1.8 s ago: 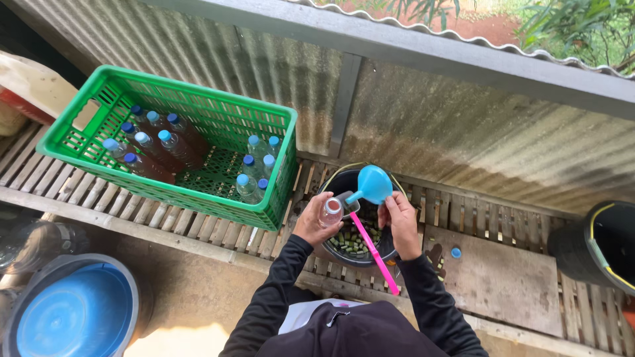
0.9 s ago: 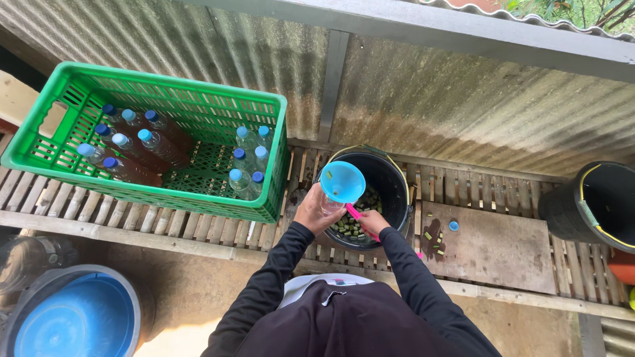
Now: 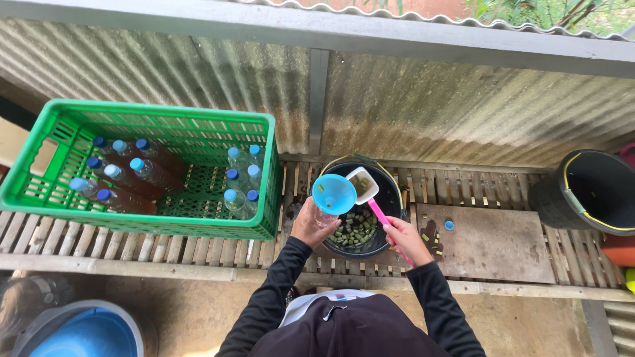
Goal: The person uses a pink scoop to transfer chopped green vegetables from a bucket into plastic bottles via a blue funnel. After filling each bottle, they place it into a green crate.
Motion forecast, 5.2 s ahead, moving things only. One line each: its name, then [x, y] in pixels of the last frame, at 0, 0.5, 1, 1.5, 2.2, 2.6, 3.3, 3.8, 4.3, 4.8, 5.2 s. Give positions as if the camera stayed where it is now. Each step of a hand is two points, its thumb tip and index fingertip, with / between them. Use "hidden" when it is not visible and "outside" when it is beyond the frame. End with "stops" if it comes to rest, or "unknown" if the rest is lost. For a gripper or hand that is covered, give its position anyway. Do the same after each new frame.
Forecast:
white scoop with pink handle: [377, 210] [387, 194] [372, 196] [362, 203] [357, 205] [356, 206] [356, 210] [355, 211] [355, 211] [356, 214] [357, 216]
right hand: [385, 226]/[379, 219] [393, 221]/[387, 207] [377, 229]/[376, 210] [368, 232]/[370, 212] [362, 234]/[365, 212] [361, 234]/[365, 214] [360, 236]/[364, 214] [360, 236]/[365, 214] [360, 237]/[366, 215] [367, 240]/[368, 215] [369, 239]/[368, 215]

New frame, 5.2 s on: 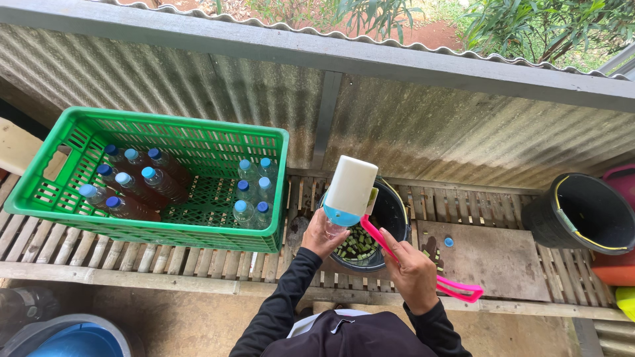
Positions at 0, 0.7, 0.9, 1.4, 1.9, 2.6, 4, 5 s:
blue funnel: [341, 214] [338, 213] [338, 210] [321, 213] [327, 217] [338, 206] [342, 213] [342, 212]
white scoop with pink handle: [370, 228] [371, 223] [373, 225] [374, 240] [362, 245] [400, 207] [371, 222] [370, 222]
clear plastic bottle: [335, 229] [333, 229] [332, 229] [317, 237] [320, 240] [332, 230] stops
left hand: [347, 233]/[333, 209] [345, 233]/[331, 209] [346, 233]/[331, 209] [337, 237]/[326, 220] [339, 240]/[323, 214] [346, 234]/[332, 209] stops
right hand: [383, 251]/[383, 227] [380, 243]/[381, 223] [381, 247]/[385, 224] [382, 247]/[379, 240] [369, 248]/[366, 245] [410, 234]/[407, 217] [378, 245]/[382, 223] [378, 244]/[383, 223]

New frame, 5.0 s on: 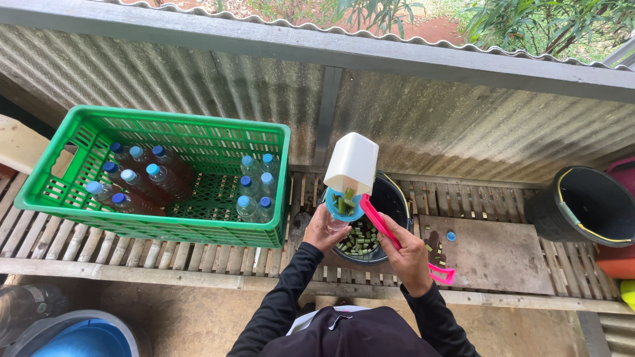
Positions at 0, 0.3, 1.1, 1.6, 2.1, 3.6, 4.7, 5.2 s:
blue funnel: [343, 204] [345, 204] [342, 217] [343, 203] [336, 208] [346, 201] stops
white scoop with pink handle: [371, 212] [372, 212] [372, 222] [396, 210] [363, 248] [400, 194] [375, 208] [373, 208]
right hand: [379, 234]/[384, 213] [379, 234]/[384, 212] [387, 238]/[383, 219] [398, 228]/[403, 209] [367, 252]/[369, 254] [413, 225]/[408, 204] [386, 234]/[386, 212] [384, 234]/[386, 212]

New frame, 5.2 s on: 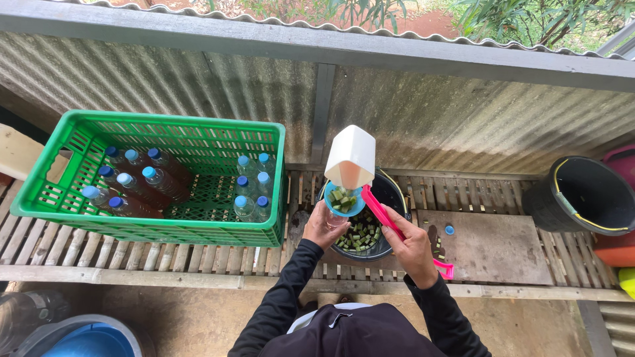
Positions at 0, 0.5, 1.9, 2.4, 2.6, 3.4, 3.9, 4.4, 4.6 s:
white scoop with pink handle: [372, 201] [371, 201] [369, 204] [367, 207] [366, 213] [386, 208] [371, 226] [369, 227] [364, 229]
right hand: [384, 227]/[385, 205] [385, 227]/[386, 205] [381, 228]/[383, 207] [380, 229]/[380, 207] [378, 232]/[376, 209] [390, 223]/[394, 214] [379, 231]/[380, 231] [377, 228]/[377, 228] [370, 214]/[369, 205]

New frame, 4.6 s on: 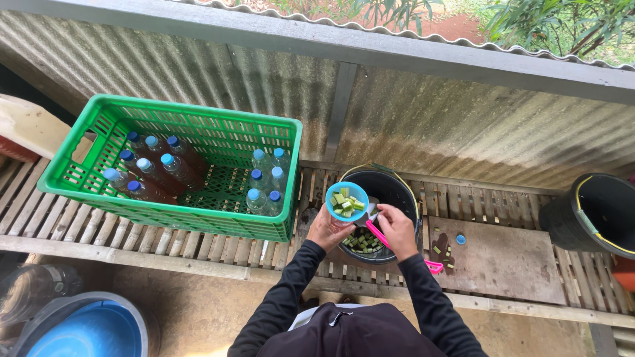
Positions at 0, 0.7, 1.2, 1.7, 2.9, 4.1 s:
blue funnel: [346, 201] [350, 201] [357, 196] [371, 189] [402, 219] [441, 260]
clear plastic bottle: [338, 224] [339, 222] [341, 217] [339, 216] [339, 215] [452, 232]
left hand: [354, 228]/[340, 201] [354, 226]/[340, 200] [353, 227]/[338, 197] [351, 228]/[336, 197] [348, 228]/[336, 198] [454, 244]/[448, 211]
right hand: [380, 217]/[379, 207] [360, 222]/[360, 214] [367, 218]/[367, 211] [392, 204]/[390, 200] [412, 219]/[407, 223] [477, 255]/[471, 257]

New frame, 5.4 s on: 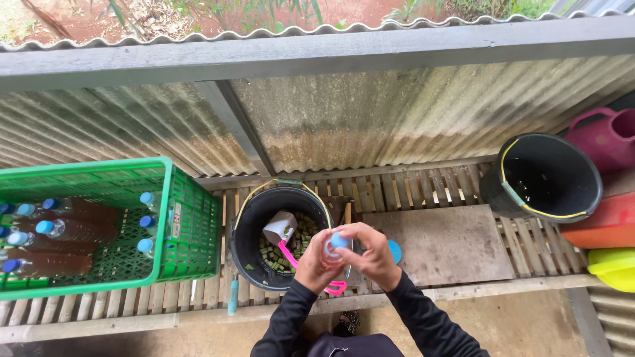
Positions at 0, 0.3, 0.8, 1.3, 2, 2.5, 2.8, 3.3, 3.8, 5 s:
clear plastic bottle: [332, 252] [334, 257] [338, 260] [332, 261] [337, 275] outside outside outside [8, 245] [13, 243]
light blue bottle cap: [339, 240] [336, 247] [340, 250] [338, 248] [343, 256] outside outside outside [8, 238] [3, 238]
left hand: [345, 264]/[328, 231] [343, 265]/[331, 232] [346, 267]/[334, 235] [344, 269]/[332, 234] [347, 285]/[327, 252] [38, 244]/outside outside outside outside [104, 209]/[104, 189]
right hand: [341, 250]/[344, 238] [336, 262]/[329, 241] [340, 266]/[332, 247] [330, 266]/[332, 239] [332, 274]/[325, 250] outside outside outside outside [118, 187]/[118, 180]

